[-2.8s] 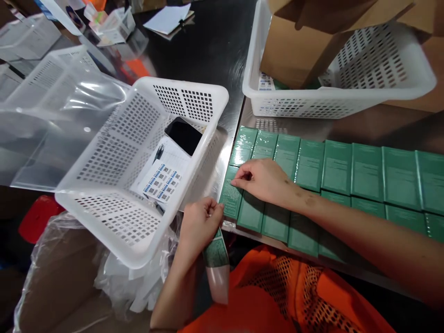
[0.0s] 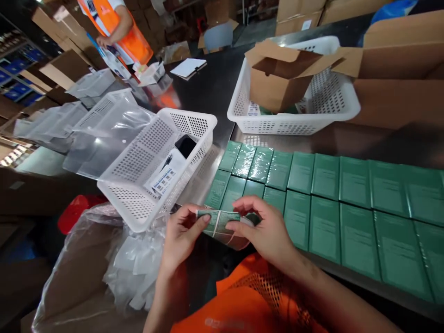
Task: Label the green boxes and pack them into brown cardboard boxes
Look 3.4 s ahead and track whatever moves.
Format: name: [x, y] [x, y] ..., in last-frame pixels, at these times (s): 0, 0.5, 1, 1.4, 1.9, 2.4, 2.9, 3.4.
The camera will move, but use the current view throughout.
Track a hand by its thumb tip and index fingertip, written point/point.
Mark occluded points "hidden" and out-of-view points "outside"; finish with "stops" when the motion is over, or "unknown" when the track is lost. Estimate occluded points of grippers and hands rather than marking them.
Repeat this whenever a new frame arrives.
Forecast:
sheet of green labels: [223, 228] [224, 225] [211, 219] [207, 258] [211, 257] [212, 254] [212, 256] [227, 232]
green label sticker: [229, 221] [230, 220] [213, 266] [233, 204] [230, 197] stops
left hand: [210, 215]/[206, 214] [207, 211]/[207, 215] [194, 200]/[193, 202] [208, 208]/[209, 219] [224, 208]/[219, 222] [225, 208]/[219, 222] [214, 205]/[206, 222] [190, 198]/[209, 207]
right hand: [228, 221]/[233, 207] [231, 217]/[234, 211] [227, 279]/[228, 287] [242, 189]/[246, 193] [233, 185]/[238, 189] [235, 186]/[240, 191] [235, 194]/[240, 183] [248, 228]/[245, 219]

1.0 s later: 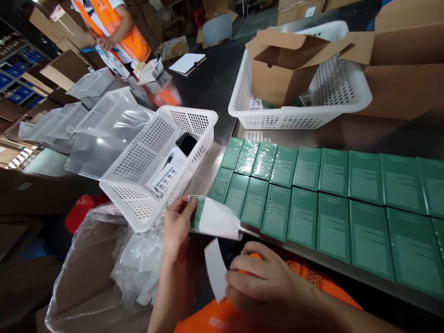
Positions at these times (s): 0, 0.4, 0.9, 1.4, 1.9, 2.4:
sheet of green labels: [214, 218] [210, 257] [214, 256] [215, 254] [215, 256] [230, 232]
green label sticker: [216, 268] [236, 204] [232, 195] stops
left hand: [196, 199]/[195, 202] [210, 207]/[212, 218] [227, 206]/[222, 220] [228, 206]/[222, 221] [216, 204]/[208, 221] [191, 198]/[211, 206]
right hand: [231, 280]/[232, 288] [245, 187]/[249, 191] [235, 183]/[240, 187] [237, 183]/[242, 189] [238, 192]/[243, 180] [252, 228]/[249, 218]

